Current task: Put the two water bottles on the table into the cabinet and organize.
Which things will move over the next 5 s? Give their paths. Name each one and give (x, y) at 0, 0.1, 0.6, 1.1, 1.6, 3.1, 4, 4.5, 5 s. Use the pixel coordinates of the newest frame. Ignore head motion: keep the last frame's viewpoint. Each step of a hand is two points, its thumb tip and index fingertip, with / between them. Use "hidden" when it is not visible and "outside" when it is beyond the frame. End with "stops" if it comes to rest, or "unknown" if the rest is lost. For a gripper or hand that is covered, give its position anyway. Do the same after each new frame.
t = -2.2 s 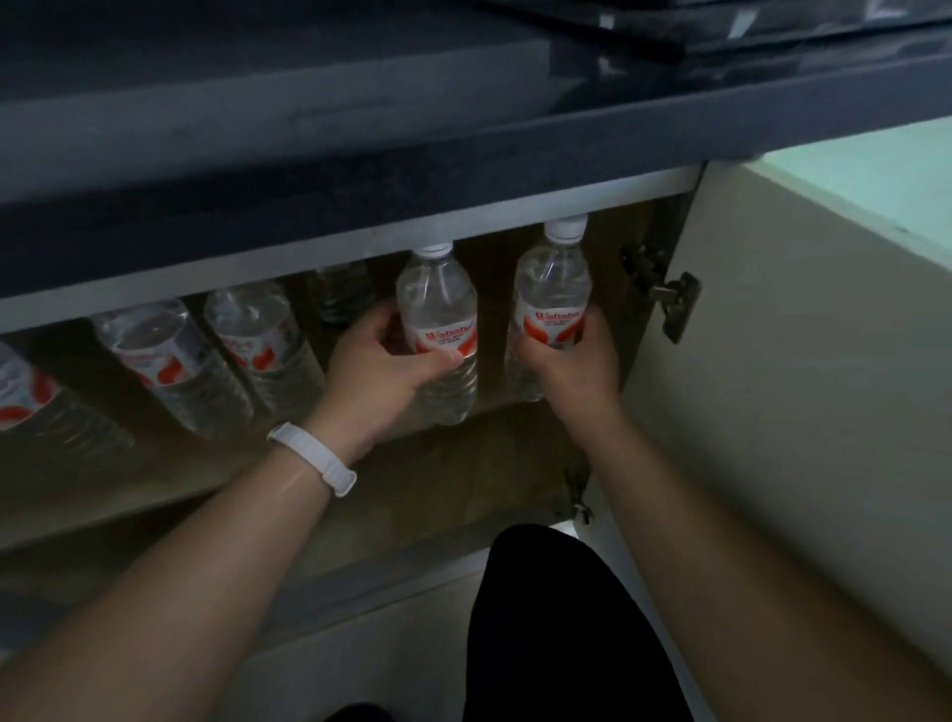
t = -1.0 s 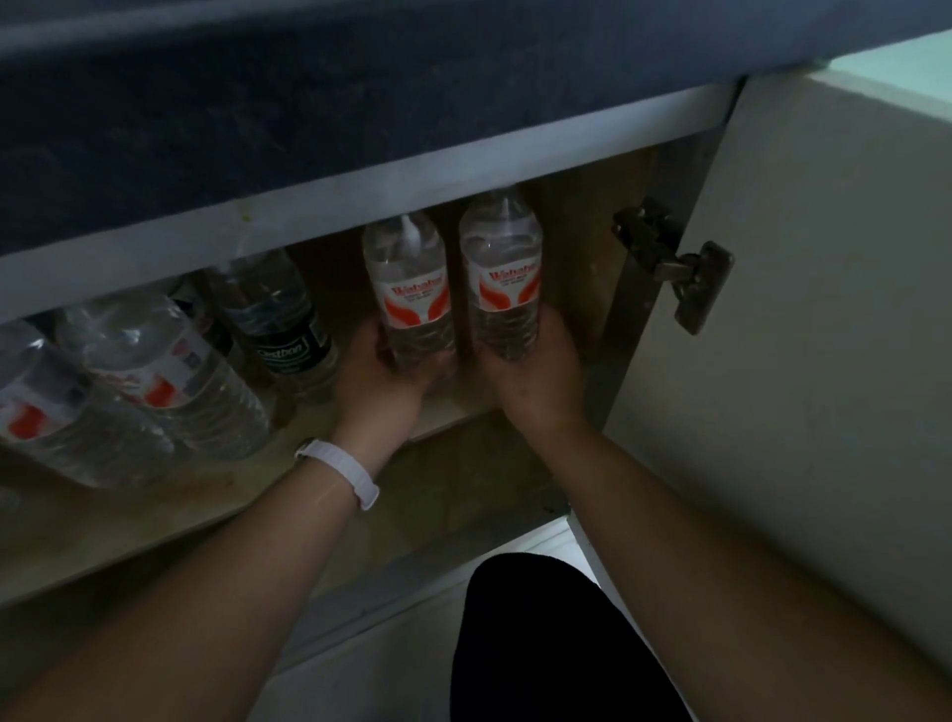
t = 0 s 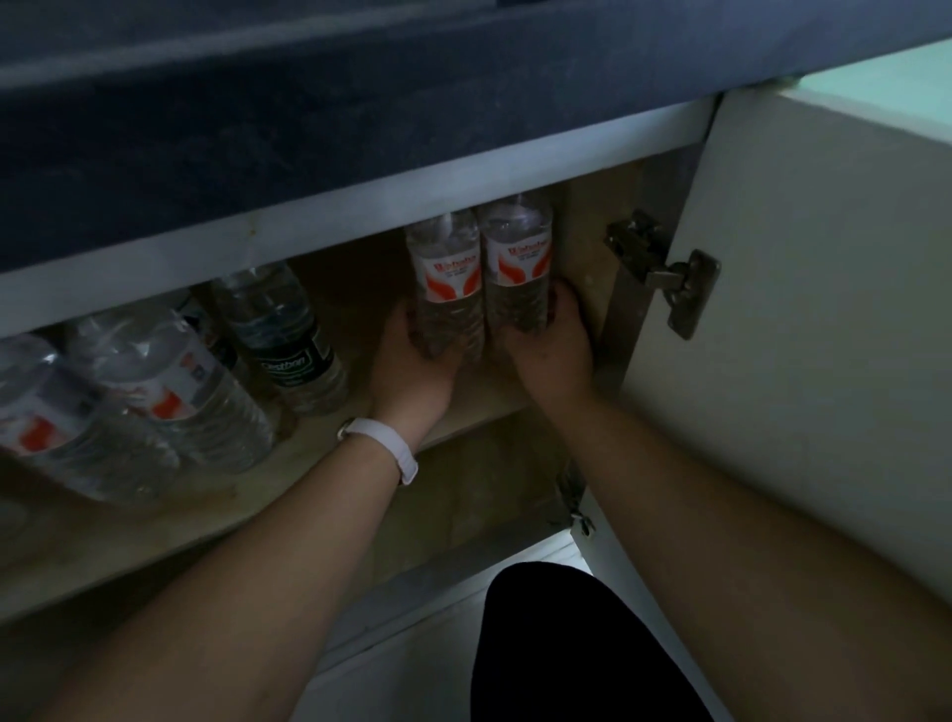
red-label water bottle: (448, 283) (447, 284) (459, 301) stops
red-label water bottle: (176, 384) (176, 384) (176, 384) (178, 383) (248, 339) (292, 323) stops
dark-green-label water bottle: (283, 342) (283, 342) (283, 342) (284, 334) (366, 315) (377, 313) stops
red-label water bottle: (67, 421) (67, 421) (67, 421) (67, 421) (67, 421) (48, 404) (71, 394) (106, 368) (99, 371)
green-and-white-label water bottle: (201, 327) (201, 327) (201, 327) (201, 327) (201, 327) (201, 318) (224, 344) (238, 334) (231, 337)
left hand: (476, 317)/(435, 288) (451, 346)/(405, 308) (255, 465)/(180, 428) (231, 421)/(159, 379) (290, 376)/(238, 356) (113, 451)/(26, 440) (121, 445)/(57, 415) (147, 410)/(85, 384) (142, 411)/(78, 386)
right hand: (493, 307)/(527, 273) (500, 308)/(518, 283) (318, 407)/(354, 349) (255, 382)/(314, 322) (339, 356)/(388, 308) (132, 417)/(186, 346) (151, 423)/(205, 370) (172, 408)/(231, 356) (172, 410)/(234, 358)

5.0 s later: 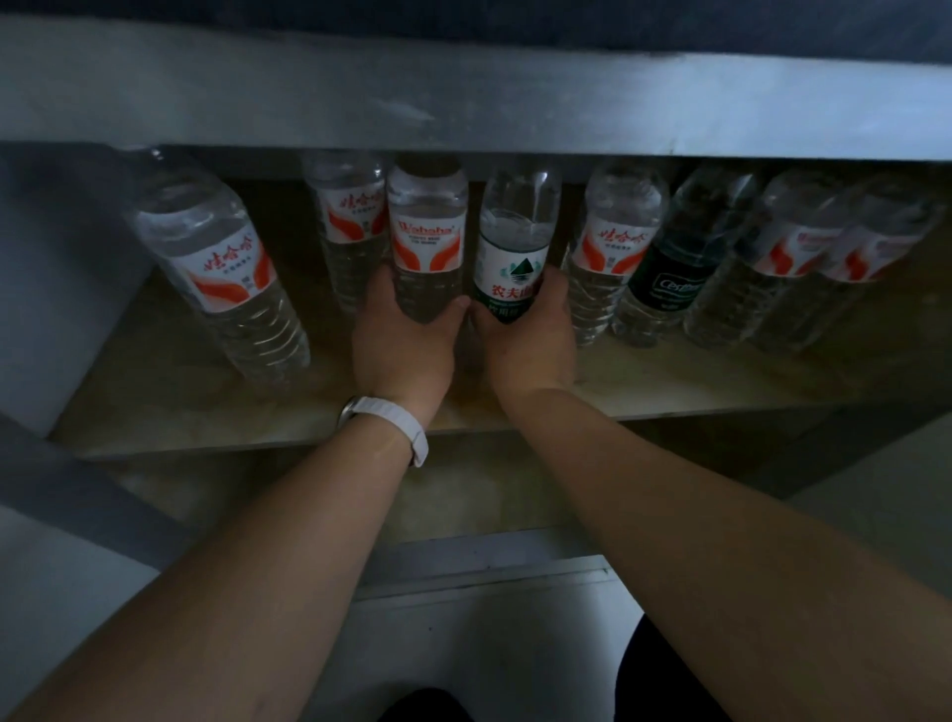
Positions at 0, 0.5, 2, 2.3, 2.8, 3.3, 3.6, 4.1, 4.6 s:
red-label water bottle: (351, 223) (351, 223) (337, 211) (332, 228) (315, 240) (324, 250) (333, 243) (322, 258) (322, 258)
red-label water bottle: (223, 271) (223, 271) (152, 269) (194, 267) (197, 256) (195, 251) (191, 251) (199, 265) (199, 265)
left hand: (462, 292)/(408, 251) (441, 303)/(387, 263) (212, 326)/(149, 283) (234, 326)/(168, 268) (229, 316)/(185, 263) (261, 317)/(214, 292) (257, 316)/(209, 287) (249, 379)/(192, 325) (397, 510)/(362, 435)
right hand: (473, 300)/(531, 269) (491, 313)/(534, 273) (312, 271)/(385, 246) (297, 273)/(367, 250) (275, 305)/(346, 273) (296, 321)/(355, 278) (301, 318)/(358, 273) (308, 353)/(338, 286) (485, 452)/(485, 390)

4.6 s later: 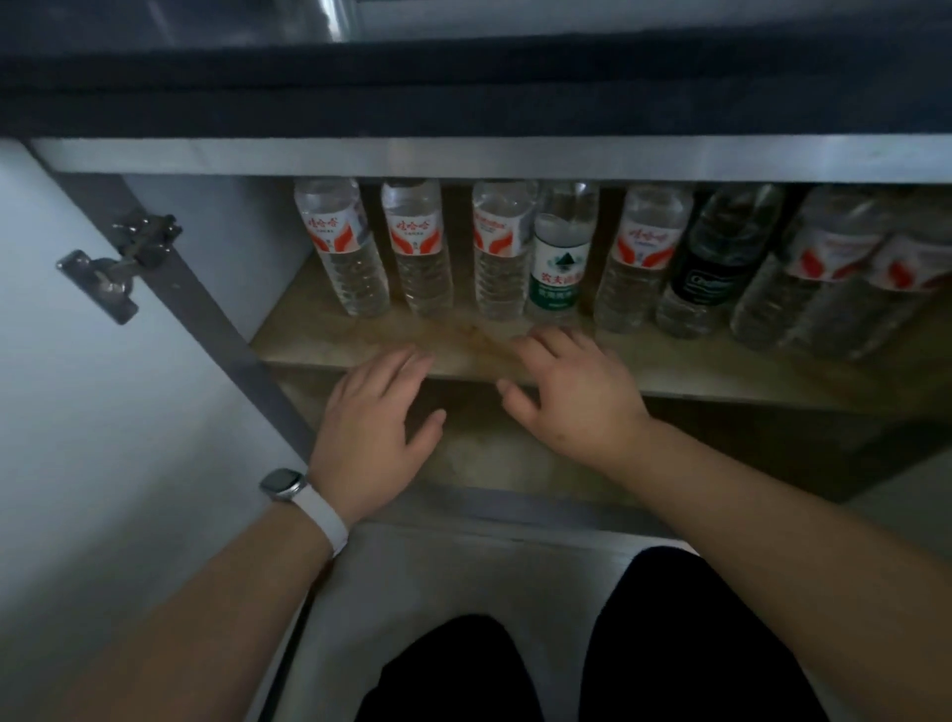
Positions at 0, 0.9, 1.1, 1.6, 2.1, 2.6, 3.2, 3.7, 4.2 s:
pale green cabinet door: (907, 499) (907, 499) (907, 499) (907, 499) outside outside outside (925, 413) hidden
pale green cabinet door: (119, 432) (119, 432) (119, 432) (119, 432) (143, 508) (199, 523) (244, 503) (279, 413) hidden

